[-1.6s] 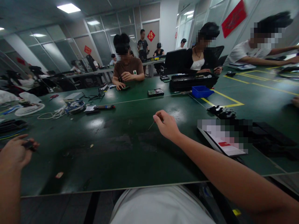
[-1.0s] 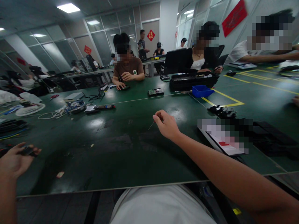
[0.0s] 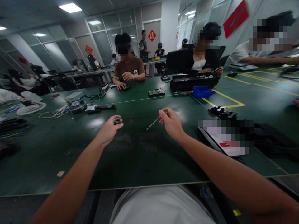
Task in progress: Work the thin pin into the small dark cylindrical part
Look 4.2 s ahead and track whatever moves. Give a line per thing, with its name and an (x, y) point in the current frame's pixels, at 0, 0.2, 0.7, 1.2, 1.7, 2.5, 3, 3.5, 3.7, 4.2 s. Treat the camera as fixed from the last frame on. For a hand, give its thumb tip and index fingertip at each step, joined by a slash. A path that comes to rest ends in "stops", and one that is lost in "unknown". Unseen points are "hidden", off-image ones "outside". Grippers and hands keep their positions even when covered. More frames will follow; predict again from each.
small dark cylindrical part with silver rim: (117, 121) (144, 121) (147, 125) (145, 125) (144, 125) (143, 124) (144, 125) (145, 127) (145, 126) (142, 123)
left hand: (124, 124)/(122, 117) (149, 125)/(149, 118) (151, 129)/(151, 121) (149, 128)/(149, 121) (148, 127)/(149, 120) (147, 127)/(148, 119) (148, 129)/(149, 120) (149, 130)/(149, 122) (149, 130)/(149, 122) (147, 126)/(145, 120)
right hand: (159, 111)/(159, 115) (165, 106)/(165, 112) (162, 111)/(161, 113) (157, 116)/(157, 115) (162, 110)/(161, 113) (158, 114)/(157, 116) (163, 111)/(162, 113) stops

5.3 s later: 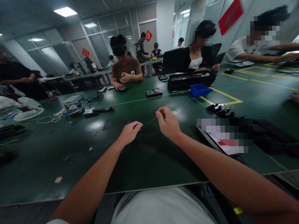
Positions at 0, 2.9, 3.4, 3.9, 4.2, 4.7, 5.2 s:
small dark cylindrical part with silver rim: (136, 127) hidden (57, 141) (125, 123) (146, 127) (144, 127) (141, 124)

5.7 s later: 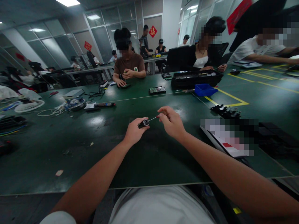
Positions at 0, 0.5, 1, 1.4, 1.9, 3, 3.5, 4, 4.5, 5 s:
right hand: (160, 113)/(158, 114) (160, 112)/(157, 112) (165, 107)/(164, 111) (164, 108)/(162, 111) (160, 113)/(159, 113) (162, 109)/(161, 112) stops

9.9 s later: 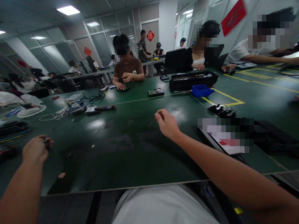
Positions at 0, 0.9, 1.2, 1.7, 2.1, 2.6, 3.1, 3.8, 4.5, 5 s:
small dark cylindrical part with silver rim: (48, 143) (143, 126) (144, 125) (143, 124) (142, 124) (141, 123) (142, 124) (143, 125) stops
left hand: (50, 139)/(47, 137) (146, 129)/(147, 123) (148, 129)/(148, 121) (146, 128)/(147, 119) (145, 128)/(146, 119) (145, 127)/(146, 118) (146, 127)/(147, 119) stops

